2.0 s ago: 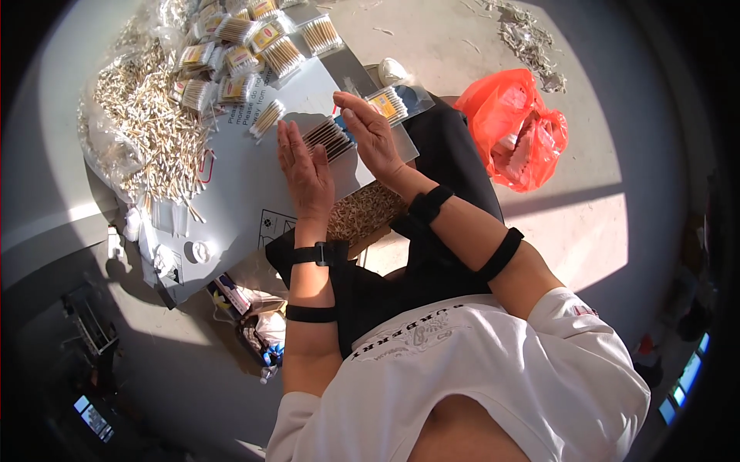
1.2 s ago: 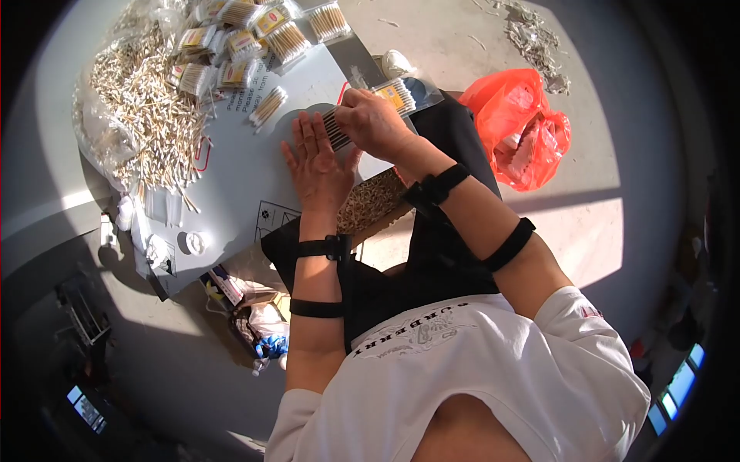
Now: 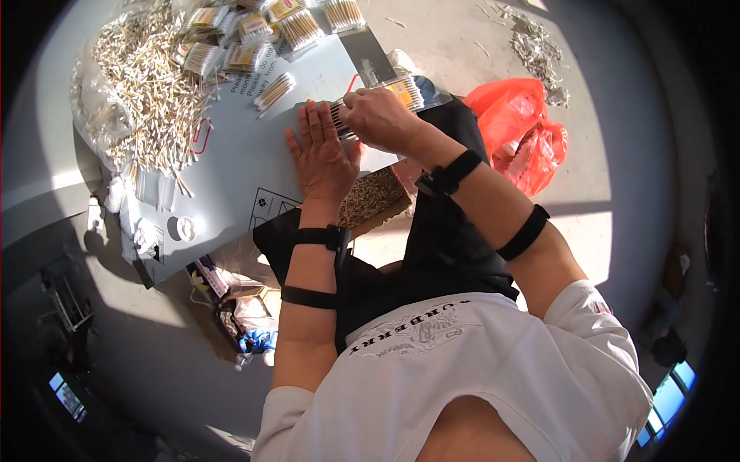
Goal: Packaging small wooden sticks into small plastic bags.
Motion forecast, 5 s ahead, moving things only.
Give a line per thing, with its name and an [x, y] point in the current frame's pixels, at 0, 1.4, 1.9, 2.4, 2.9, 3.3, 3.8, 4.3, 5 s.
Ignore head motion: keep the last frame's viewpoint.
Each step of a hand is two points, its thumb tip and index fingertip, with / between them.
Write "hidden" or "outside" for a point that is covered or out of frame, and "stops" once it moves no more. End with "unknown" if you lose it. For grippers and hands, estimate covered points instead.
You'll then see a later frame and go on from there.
right hand: [353, 121]/[353, 117] [346, 131]/[335, 113] [348, 98]/[341, 80] [350, 107]/[337, 85] [357, 132]/[339, 121] [358, 141]/[342, 119] [354, 138]/[341, 122] [345, 110]/[350, 110] [354, 111]/[354, 111]

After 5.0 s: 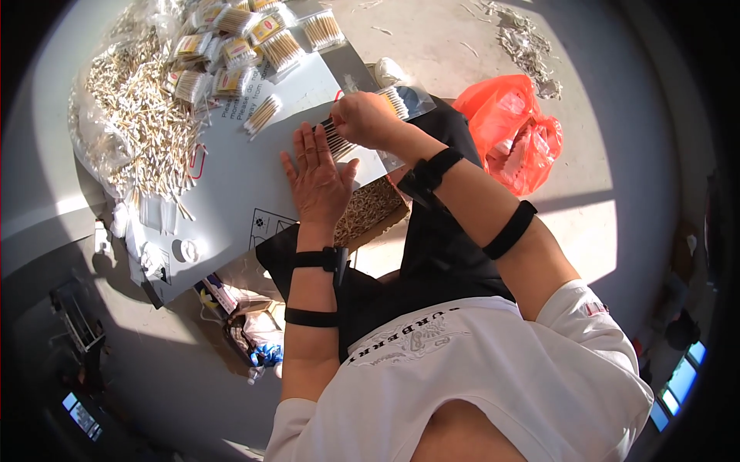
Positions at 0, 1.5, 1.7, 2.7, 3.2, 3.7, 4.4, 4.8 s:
left hand: [353, 161]/[317, 127] [356, 156]/[319, 123] [357, 158]/[320, 125] [357, 157]/[322, 121] [346, 153]/[314, 121] [288, 135]/[277, 119] [352, 162]/[319, 130] [356, 163]/[320, 130]
right hand: [342, 126]/[342, 125] [342, 148]/[338, 131] [343, 145]/[336, 130] [354, 133]/[352, 102] [354, 125]/[346, 94] [340, 119]/[335, 96] [344, 155]/[325, 127] [344, 153]/[327, 129]

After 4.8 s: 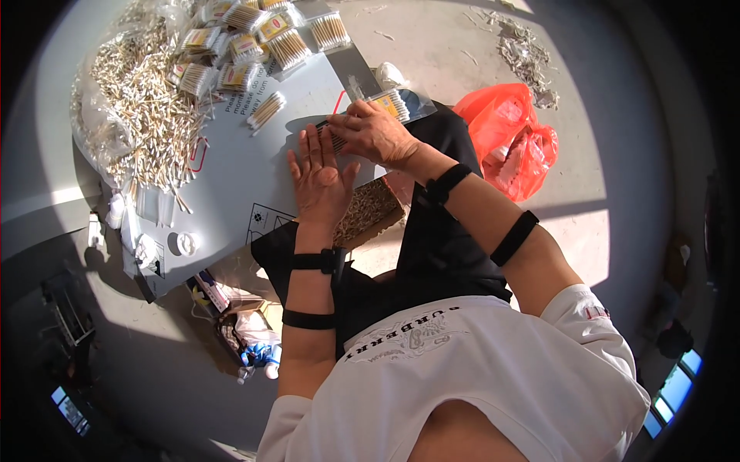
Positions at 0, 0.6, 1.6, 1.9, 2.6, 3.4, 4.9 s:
bunch of wooden cotton swabs: [334, 139] [339, 134] [350, 126] stops
small clear swab bag with yellow label: [390, 107] [386, 109] [376, 114] stops
left hand: [356, 163]/[321, 129] [362, 161]/[324, 127] [370, 152]/[340, 116] [371, 152]/[342, 115] [372, 150]/[344, 112] [321, 123]/[296, 109] [332, 114]/[313, 101]
right hand: [344, 152]/[329, 128] [394, 81]/[403, 66] [379, 86]/[391, 103] stops

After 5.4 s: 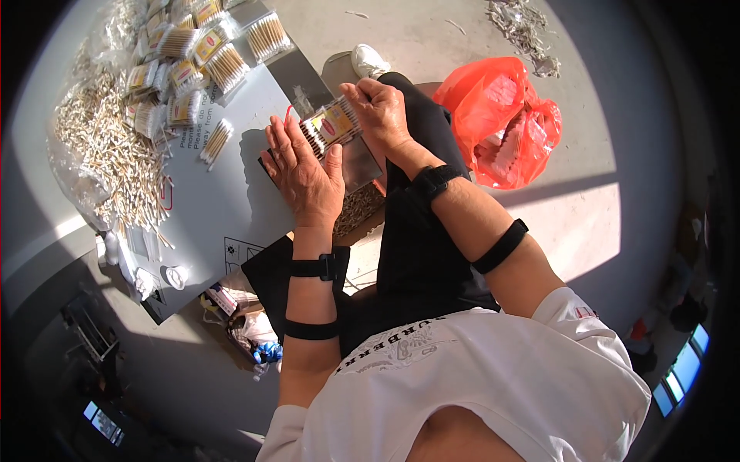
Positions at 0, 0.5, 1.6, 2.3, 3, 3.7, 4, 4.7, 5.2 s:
left hand: [335, 144]/[290, 118] [342, 151]/[293, 121] [343, 150]/[297, 119] [337, 148]/[295, 119] [271, 137]/[259, 120] [275, 133]/[266, 113] [279, 130]/[271, 111] [284, 125]/[274, 105] [278, 131]/[275, 107]
right hand: [341, 88]/[357, 103] [334, 99]/[331, 96] [317, 105]/[319, 103] [349, 86]/[347, 94] [344, 89]/[340, 94] [345, 88]/[340, 95] [345, 88]/[339, 96] [344, 98]/[349, 76] [353, 136]/[321, 111]

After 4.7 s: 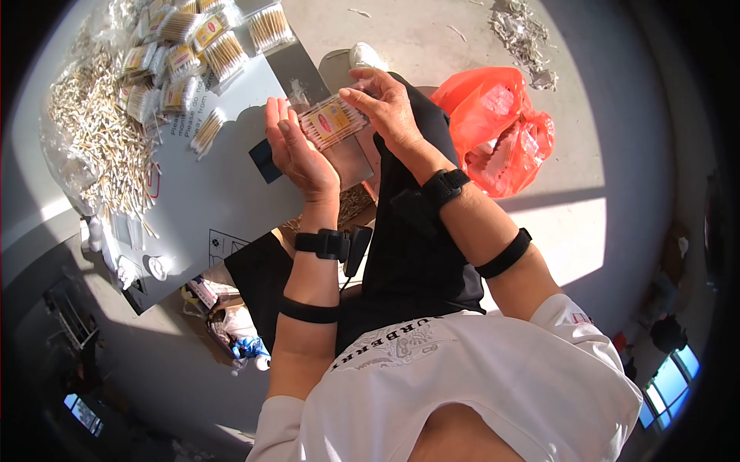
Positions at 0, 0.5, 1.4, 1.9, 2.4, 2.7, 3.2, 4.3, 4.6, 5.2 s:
small clear swab bag with yellow label: [332, 120] [328, 124] [330, 121] [333, 121] [337, 118] [340, 116] [336, 115] [337, 116] [343, 114] [345, 114]
left hand: [278, 118]/[270, 97] [273, 124]/[270, 100] [275, 125]/[270, 99] [274, 122]/[273, 100] [330, 142]/[296, 106] [352, 147]/[314, 104] [341, 149]/[313, 104] [347, 159]/[308, 127] [357, 160]/[312, 125] [361, 154]/[312, 117]
right hand: [341, 95]/[348, 74] [346, 134]/[317, 107] [352, 79]/[347, 102] [346, 82]/[349, 105] [359, 76]/[357, 108] [365, 83]/[357, 108] [343, 102]/[350, 111] [347, 87]/[347, 94] [354, 87]/[358, 91] [363, 83]/[364, 90]

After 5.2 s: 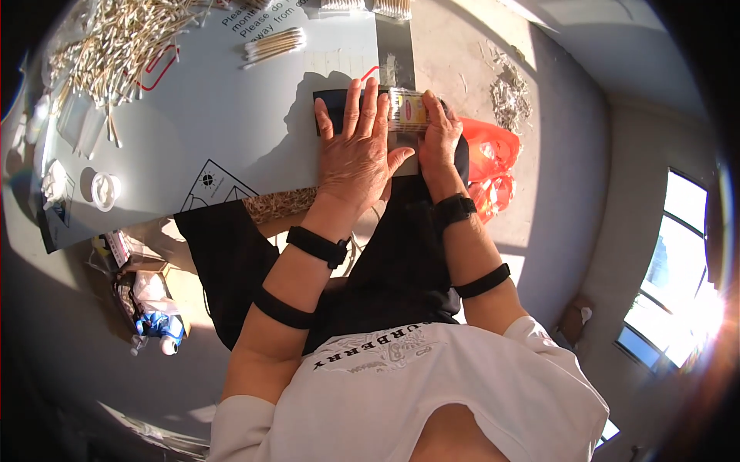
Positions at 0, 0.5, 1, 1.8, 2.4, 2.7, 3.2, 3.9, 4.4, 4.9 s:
small clear swab bag with yellow label: [406, 110] [408, 111] [403, 110] [397, 110] [397, 112] [403, 112] [403, 113] [395, 115] [394, 113] [379, 111]
left hand: [409, 151]/[384, 96] [402, 153]/[376, 99] [406, 171]/[381, 116] [403, 139]/[391, 77] [404, 144]/[387, 78] unknown
right hand: [430, 93]/[423, 99] [429, 93]/[421, 96] [423, 92]/[417, 93] [410, 116]/[408, 125] [406, 105]/[407, 114] [407, 106]/[411, 115] [407, 108]/[409, 112] [403, 97]/[399, 101] [408, 91]/[398, 97] [403, 86]/[395, 91]

